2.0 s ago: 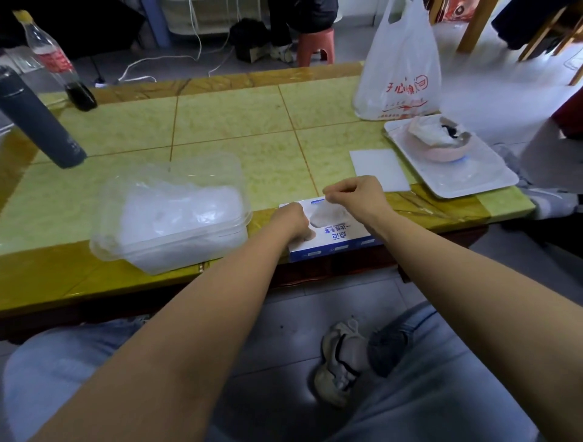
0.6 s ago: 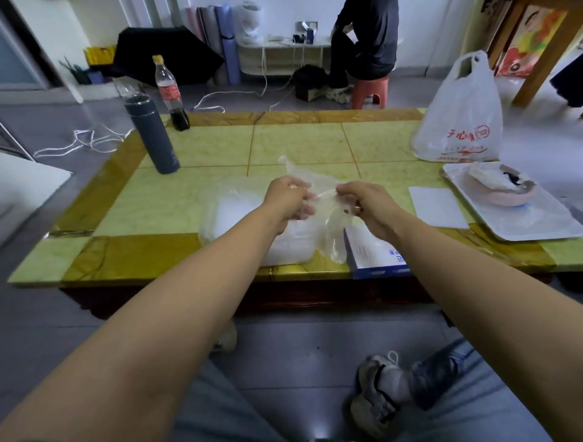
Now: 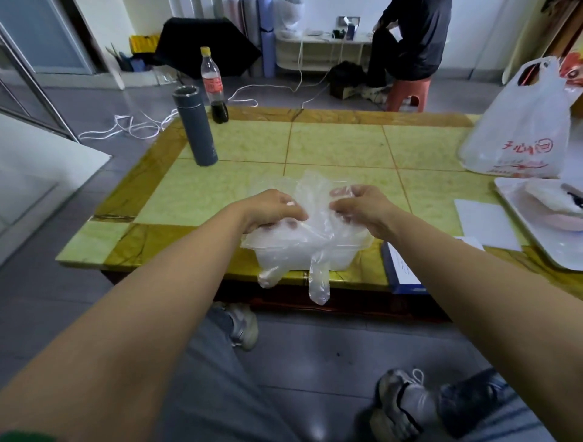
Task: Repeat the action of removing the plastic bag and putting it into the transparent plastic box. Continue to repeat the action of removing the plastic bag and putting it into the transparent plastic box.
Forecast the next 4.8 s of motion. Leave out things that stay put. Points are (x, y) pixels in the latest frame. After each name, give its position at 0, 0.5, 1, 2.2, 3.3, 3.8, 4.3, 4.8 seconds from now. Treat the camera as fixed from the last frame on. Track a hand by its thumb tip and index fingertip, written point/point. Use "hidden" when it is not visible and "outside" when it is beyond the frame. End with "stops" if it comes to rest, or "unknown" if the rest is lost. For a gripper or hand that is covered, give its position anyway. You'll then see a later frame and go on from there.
clear disposable plastic glove: (308, 228) (316, 204) (317, 219) (305, 229) hidden hidden hidden hidden
clear disposable plastic glove: hidden hidden hidden hidden hidden hidden (429, 260) (443, 248)
white and blue cardboard glove box: (424, 266) (424, 266) (424, 266) (424, 266) (424, 266) (441, 268) stops
left hand: (305, 217)/(301, 215) (279, 191)/(284, 193) (292, 194)/(291, 193) (284, 230)/(274, 233) (425, 251)/(418, 257) (405, 257)/(400, 265) (404, 261)/(402, 269) (401, 264)/(403, 271)
right hand: (330, 208)/(331, 199) (340, 187)/(349, 190) (346, 184)/(343, 180) (331, 239)/(326, 235) (446, 254)/(441, 264) (441, 252)/(445, 261) (437, 261)/(442, 266) (441, 238)/(446, 254)

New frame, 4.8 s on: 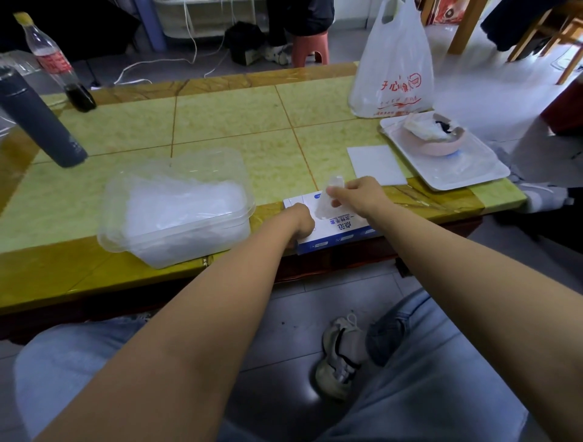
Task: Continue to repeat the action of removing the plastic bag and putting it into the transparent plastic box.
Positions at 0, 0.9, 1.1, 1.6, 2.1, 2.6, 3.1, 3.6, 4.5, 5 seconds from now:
clear disposable plastic glove: (330, 199) (267, 182) (250, 186) (187, 189) (179, 195) (192, 205) (192, 219) (200, 212) hidden hidden
left hand: (298, 224)/(300, 230) (266, 160)/(265, 177) (242, 176)/(253, 180) (182, 184)/(174, 189) (142, 171)/(142, 176) (175, 178)/(174, 179) (183, 176)/(186, 170) (188, 231)/(172, 218) (278, 178)/(277, 189) (307, 228)/(305, 227)
right hand: (325, 189)/(334, 203) (276, 196)/(287, 194) (260, 152)/(258, 184) (222, 152)/(226, 153) (204, 166)/(211, 163) (207, 157)/(202, 145) (207, 211)/(202, 212) (220, 221)/(226, 222) (299, 174)/(297, 182) (321, 211)/(329, 214)

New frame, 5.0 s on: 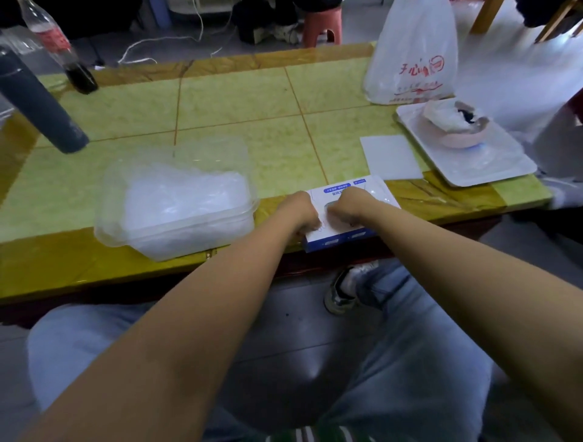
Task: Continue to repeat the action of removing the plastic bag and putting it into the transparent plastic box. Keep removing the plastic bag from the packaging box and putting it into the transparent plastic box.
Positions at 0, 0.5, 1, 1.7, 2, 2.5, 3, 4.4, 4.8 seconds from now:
clear disposable plastic glove: hidden (344, 198) (345, 188) (300, 218) (266, 238) (228, 202) (185, 217) (197, 188) (194, 200)
left hand: (315, 224)/(313, 223) (313, 224)/(306, 222) (310, 216)/(312, 226) (286, 234)/(282, 235) (258, 234)/(261, 234) (199, 197)/(203, 196) (168, 197)/(172, 197) (156, 179)/(154, 164) (163, 186)/(156, 175)
right hand: (331, 206)/(339, 209) (339, 196)/(352, 192) (366, 182)/(364, 181) (297, 188)/(284, 200) (285, 198)/(292, 208) (263, 168)/(254, 184) (226, 159)/(225, 167) (202, 139)/(196, 143) (214, 207)/(211, 206)

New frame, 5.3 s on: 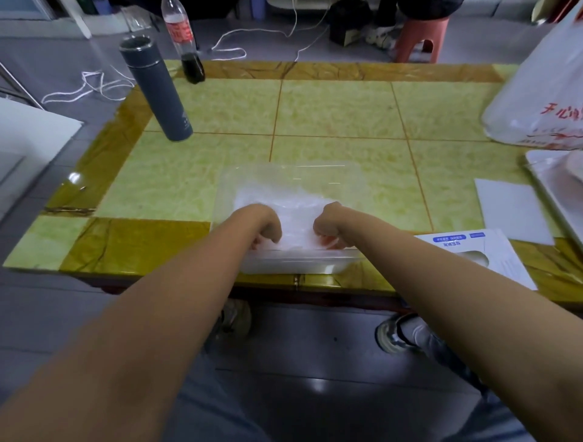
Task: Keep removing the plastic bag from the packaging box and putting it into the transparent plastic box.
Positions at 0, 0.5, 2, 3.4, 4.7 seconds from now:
clear disposable plastic glove: hidden hidden (465, 264) (473, 247) (334, 259)
white and blue cardboard glove box: (465, 262) (465, 262) (461, 275) (456, 271) (456, 271)
left hand: (272, 240)/(257, 237) (266, 222)/(259, 230) (432, 278)/(420, 266) (445, 237)/(450, 249) (307, 209)/(306, 215)
right hand: (324, 229)/(325, 219) (318, 224)/(320, 220) (471, 242)/(478, 252) (491, 221)/(480, 222) (350, 210)/(350, 224)

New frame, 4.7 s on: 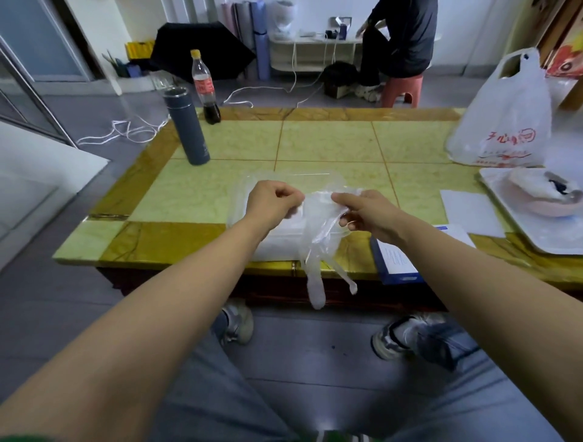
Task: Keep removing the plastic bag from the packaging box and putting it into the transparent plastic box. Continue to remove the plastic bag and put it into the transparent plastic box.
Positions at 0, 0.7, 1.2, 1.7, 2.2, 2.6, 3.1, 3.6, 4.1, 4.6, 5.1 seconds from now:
clear disposable plastic glove: (321, 232) (293, 223) (289, 205) (294, 205) (287, 222) (291, 222) (292, 219) hidden hidden hidden hidden
left hand: (300, 197)/(300, 201) (289, 165)/(288, 189) (257, 182)/(263, 189) (259, 190)/(256, 181) (295, 177)/(296, 185) (271, 217)/(267, 226) (285, 203)/(274, 214) (400, 214)/(396, 227) (404, 262)/(394, 260) (404, 260)/(395, 254) (404, 262)/(393, 250)
right hand: (331, 196)/(332, 208) (308, 188)/(317, 195) (321, 181)/(325, 184) (318, 179)/(313, 176) (300, 220)/(295, 220) (318, 226)/(313, 226) (307, 202)/(307, 206) (412, 224)/(410, 231) (406, 249)/(428, 253) (414, 246)/(428, 246) (418, 249)/(432, 247)

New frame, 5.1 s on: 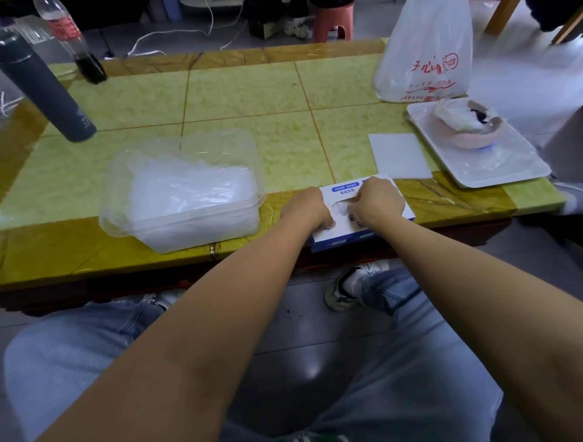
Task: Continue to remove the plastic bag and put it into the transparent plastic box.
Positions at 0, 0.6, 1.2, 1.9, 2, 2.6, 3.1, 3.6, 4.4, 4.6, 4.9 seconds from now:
clear disposable plastic glove: hidden (342, 205) (338, 195) (348, 194) (354, 190) (348, 183) (353, 176) (353, 178) (216, 213) (195, 216) (184, 196)
white and blue cardboard glove box: (355, 212) (351, 213) (341, 208) (341, 212) (342, 211) (340, 212) (341, 215) (335, 208) stops
left hand: (332, 224)/(320, 212) (343, 221)/(322, 213) (348, 225)/(315, 213) (342, 228)/(311, 210) (340, 228)/(310, 209) (342, 228)/(310, 210) (342, 227)/(309, 211) (332, 163)/(332, 207) (211, 164)/(208, 179) (202, 167)/(199, 189) (154, 180)/(152, 185)
right hand: (347, 205)/(360, 201) (356, 205)/(366, 205) (335, 191)/(351, 195) (349, 174)/(363, 179) (362, 167)/(374, 173) (358, 149)/(362, 162) (361, 161)/(364, 174) (343, 163)/(342, 168) (245, 157)/(246, 169) (218, 174)/(226, 163) (219, 162)/(225, 146)

